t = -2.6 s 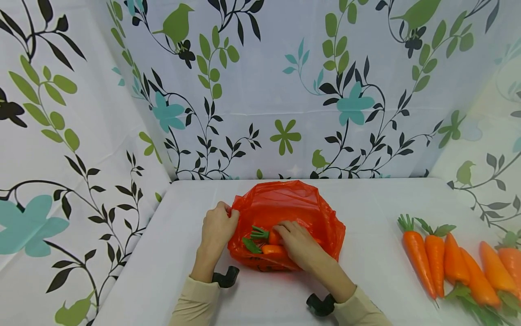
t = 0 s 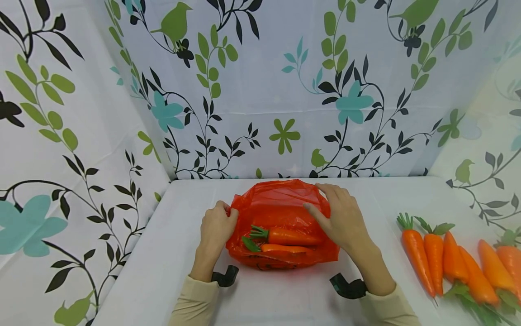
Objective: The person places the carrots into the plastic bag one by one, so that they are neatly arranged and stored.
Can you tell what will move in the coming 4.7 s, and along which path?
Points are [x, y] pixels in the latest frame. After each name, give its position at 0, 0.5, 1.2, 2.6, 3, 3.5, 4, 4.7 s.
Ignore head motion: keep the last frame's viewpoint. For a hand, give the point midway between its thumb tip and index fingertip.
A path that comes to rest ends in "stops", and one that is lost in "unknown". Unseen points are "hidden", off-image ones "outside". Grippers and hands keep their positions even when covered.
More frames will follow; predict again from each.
right hand: [307, 196] [321, 190] [340, 183] [381, 181] [390, 185] [405, 191] [410, 197] [406, 215]

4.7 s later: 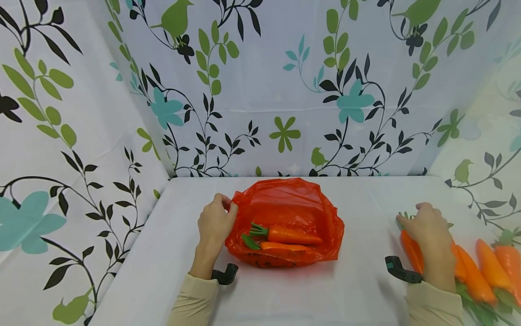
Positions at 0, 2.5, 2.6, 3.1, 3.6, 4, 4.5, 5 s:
long carrot with thin green stalks: [414, 252] [409, 251] [409, 250] [406, 243] [405, 239] [403, 237] [400, 233] [394, 224]
right hand: [405, 215] [396, 235] [396, 234] [395, 223] [392, 215] [391, 210] [387, 204] [380, 198]

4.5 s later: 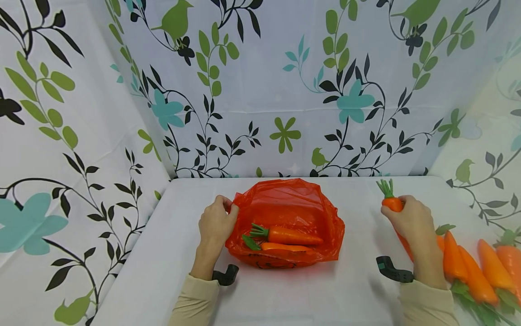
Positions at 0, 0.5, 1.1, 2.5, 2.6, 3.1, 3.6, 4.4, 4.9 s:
long carrot with thin green stalks: [401, 234] [394, 224] [380, 203] [344, 197] [343, 197] [330, 198] [310, 196] [290, 198] [282, 203]
right hand: [388, 205] [380, 198] [370, 195] [335, 191] [334, 191] [319, 192] [296, 190] [269, 192] [258, 202]

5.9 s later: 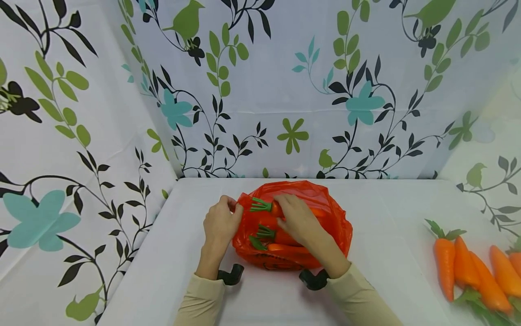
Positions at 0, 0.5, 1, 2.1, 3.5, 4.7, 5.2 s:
long carrot with thin green stalks: [293, 211] [297, 215] [297, 219] [293, 221] stops
right hand: [271, 209] [278, 212] [280, 215] [283, 220] [284, 222] [294, 220] [303, 220]

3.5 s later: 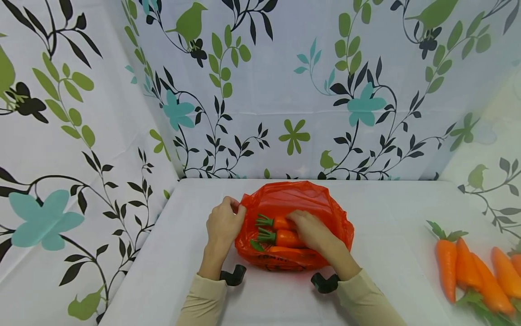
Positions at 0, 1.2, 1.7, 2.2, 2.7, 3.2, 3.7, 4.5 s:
right hand: [285, 223] [296, 221] [305, 221] [326, 210] [360, 197] [392, 194] [413, 197] [427, 212]

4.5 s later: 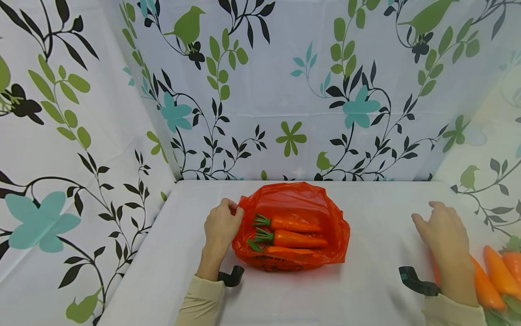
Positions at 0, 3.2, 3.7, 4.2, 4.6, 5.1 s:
carrot with broad green leaves: [436, 272] hidden hidden hidden [430, 254] [424, 246]

